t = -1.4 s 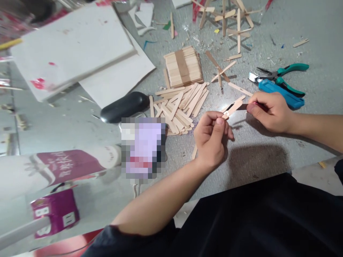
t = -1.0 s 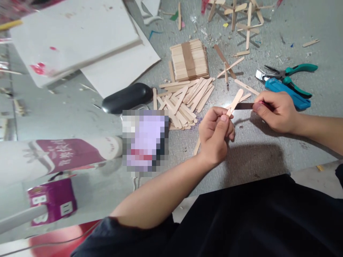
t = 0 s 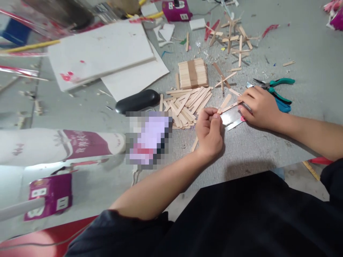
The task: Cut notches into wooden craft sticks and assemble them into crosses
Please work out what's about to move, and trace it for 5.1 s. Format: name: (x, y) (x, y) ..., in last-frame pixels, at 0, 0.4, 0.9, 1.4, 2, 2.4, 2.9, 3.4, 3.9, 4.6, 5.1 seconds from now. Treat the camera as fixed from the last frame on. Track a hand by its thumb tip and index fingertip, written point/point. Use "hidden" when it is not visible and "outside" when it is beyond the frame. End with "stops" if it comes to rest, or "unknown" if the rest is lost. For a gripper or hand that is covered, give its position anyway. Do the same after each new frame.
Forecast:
notched wooden craft stick: (222, 108) (225, 107) (222, 110) (233, 114) (239, 121) (242, 123) (246, 128) (248, 133) (243, 124) (244, 127) (233, 111)
notched wooden craft stick: (232, 106) (234, 104) (233, 110) (237, 115) (240, 122) (236, 124) (237, 131) (241, 135) (239, 127) (243, 124) (238, 111)
left hand: (219, 108)/(217, 117) (222, 109)/(219, 115) (220, 109)/(218, 124) (232, 116)/(231, 131) (244, 122)/(236, 136) (242, 126)/(235, 137) (243, 126)/(238, 138) (246, 131)/(241, 142) (246, 124)/(239, 135) (245, 125)/(240, 136) (229, 112)/(227, 127)
right hand: (238, 106)/(237, 106) (239, 101)/(238, 104) (241, 108)/(244, 111) (242, 112)/(244, 117) (243, 122)/(241, 124) (242, 124)/(242, 128) (243, 131)/(241, 130) (246, 131)/(245, 132) (244, 124)/(239, 125) (245, 122)/(242, 120) (244, 98)/(244, 102)

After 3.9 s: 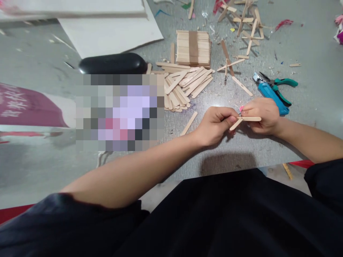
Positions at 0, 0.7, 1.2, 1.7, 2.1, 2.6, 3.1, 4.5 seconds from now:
notched wooden craft stick: (244, 119) (244, 122) (235, 102) (233, 98) (231, 99) (231, 100) (231, 102) (239, 114)
notched wooden craft stick: (240, 121) (243, 119) (240, 104) (237, 106) stops
notched wooden craft stick: (242, 86) (242, 86) (242, 86) (243, 86) (247, 79) (254, 78) (246, 84) (237, 110)
left hand: (248, 118)/(237, 129) (245, 120)/(237, 131) (232, 103)/(225, 119) (230, 102)/(226, 114) (230, 100)/(227, 112) (230, 102)/(230, 114) (230, 103)/(230, 115) (238, 114)/(235, 125)
right hand: (242, 120)/(236, 120) (243, 117)/(239, 115) (246, 93)/(244, 97) (250, 91)/(252, 94) (247, 99)/(252, 106) (254, 98)/(254, 106) (251, 101)/(254, 108) (237, 120)/(242, 126)

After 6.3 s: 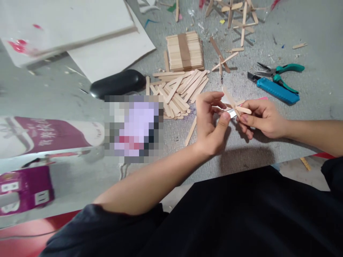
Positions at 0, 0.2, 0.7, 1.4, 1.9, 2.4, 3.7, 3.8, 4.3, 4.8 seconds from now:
notched wooden craft stick: (237, 109) (238, 112) (228, 110) (214, 100) (229, 105) (233, 105) (236, 120) (237, 121) (238, 113) (237, 113)
notched wooden craft stick: (238, 104) (238, 104) (238, 104) (232, 94) (238, 80) (235, 87) (242, 123) (242, 124) (246, 113) (243, 115)
notched wooden craft stick: (232, 104) (236, 103) (224, 106) (211, 96) (230, 100) (232, 103) (234, 125) (234, 127) (234, 113) (231, 115)
left hand: (228, 120)/(221, 97) (234, 123)/(227, 99) (235, 115)/(219, 100) (224, 107)/(210, 93) (236, 109)/(232, 104) (236, 112)/(235, 105) (244, 121)/(238, 121) (244, 123)/(239, 121) (231, 120)/(242, 119) (242, 114)/(240, 119)
right hand: (237, 123)/(241, 124) (236, 118)/(240, 120) (236, 116)/(236, 115) (238, 96)/(241, 99) (252, 85)/(251, 83) (245, 97)/(244, 101) (241, 123)/(243, 126) (240, 125)/(243, 127) (235, 126)/(246, 117) (231, 122)/(243, 116)

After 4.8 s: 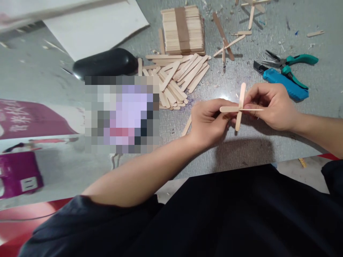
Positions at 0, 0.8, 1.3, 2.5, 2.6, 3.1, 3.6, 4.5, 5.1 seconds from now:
notched wooden craft stick: (240, 107) (237, 106) (237, 101) (241, 106) (241, 105) (235, 108) (236, 115) (240, 109) (236, 102)
notched wooden craft stick: (247, 110) (244, 105) (243, 102) (249, 101) (248, 101) (241, 108) (243, 118) (245, 116) (246, 104)
notched wooden craft stick: (233, 109) (233, 108) (235, 107) (238, 97) (237, 97) (232, 113) (236, 119) (234, 115) (236, 106)
left hand: (245, 109)/(242, 114) (243, 109)/(237, 113) (238, 111)/(240, 108) (242, 112)/(241, 111) (242, 112)/(240, 110) (243, 108)/(232, 113) (244, 113)/(237, 121) (239, 113)/(235, 113) (235, 106)/(234, 108)
right hand: (233, 118)/(246, 111) (235, 110)/(245, 104) (236, 120)/(253, 127) (239, 116)/(245, 122) (241, 114)/(242, 119) (246, 104)/(237, 105) (247, 103)/(243, 104) (251, 118)/(245, 111) (244, 110)/(241, 105)

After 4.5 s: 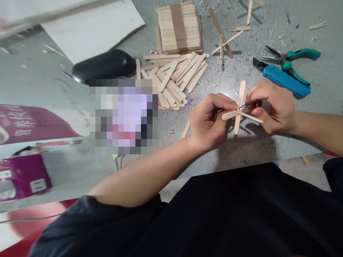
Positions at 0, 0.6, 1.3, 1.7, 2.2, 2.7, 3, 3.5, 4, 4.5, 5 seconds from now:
notched wooden craft stick: (240, 108) (237, 100) (236, 81) (236, 80) (237, 82) (236, 84) (236, 83) (248, 63) outside outside outside
notched wooden craft stick: (245, 115) (247, 102) (237, 82) (237, 84) (237, 85) (237, 87) (238, 85) (248, 66) (279, 1) outside outside
notched wooden craft stick: (234, 114) (236, 104) (234, 83) (234, 85) (234, 87) (234, 88) (234, 86) (245, 67) (277, 1) outside outside
left hand: (239, 111)/(235, 112) (235, 105)/(233, 106) (224, 100)/(223, 84) (229, 103)/(231, 91) (229, 103)/(233, 93) (229, 102)/(230, 90) (227, 100)/(229, 89) (223, 98)/(224, 87) (226, 96)/(227, 86) (228, 95)/(228, 88) (227, 97)/(228, 89)
right hand: (251, 117)/(244, 110) (244, 108)/(241, 104) (243, 94)/(236, 81) (240, 95)/(233, 88) (240, 92)/(233, 90) (241, 92)/(232, 91) (240, 93)/(232, 89) (257, 73)/(243, 67) (284, 8)/(275, 10) outside/(274, 5) outside

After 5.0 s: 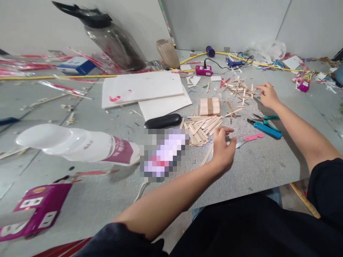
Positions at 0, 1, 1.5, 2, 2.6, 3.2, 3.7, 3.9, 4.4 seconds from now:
pink utility knife: (247, 139) (248, 139) (248, 141) (251, 139) (265, 123) (259, 142) (257, 141) (252, 144) (249, 158)
left hand: (232, 139)/(233, 134) (243, 154)/(249, 154) (246, 164)/(249, 164) (236, 143)/(237, 139) (265, 185)/(267, 180) (251, 148)/(246, 149) (241, 144)/(237, 147) (234, 148)/(233, 150) (236, 159)/(229, 165)
right hand: (259, 91)/(255, 90) (241, 143)/(241, 143) (242, 142)/(239, 139) (244, 141)/(244, 139) (254, 120)/(255, 117) (245, 139)/(246, 137) (247, 137)/(250, 137) (248, 141)/(251, 140) (252, 154)/(254, 156)

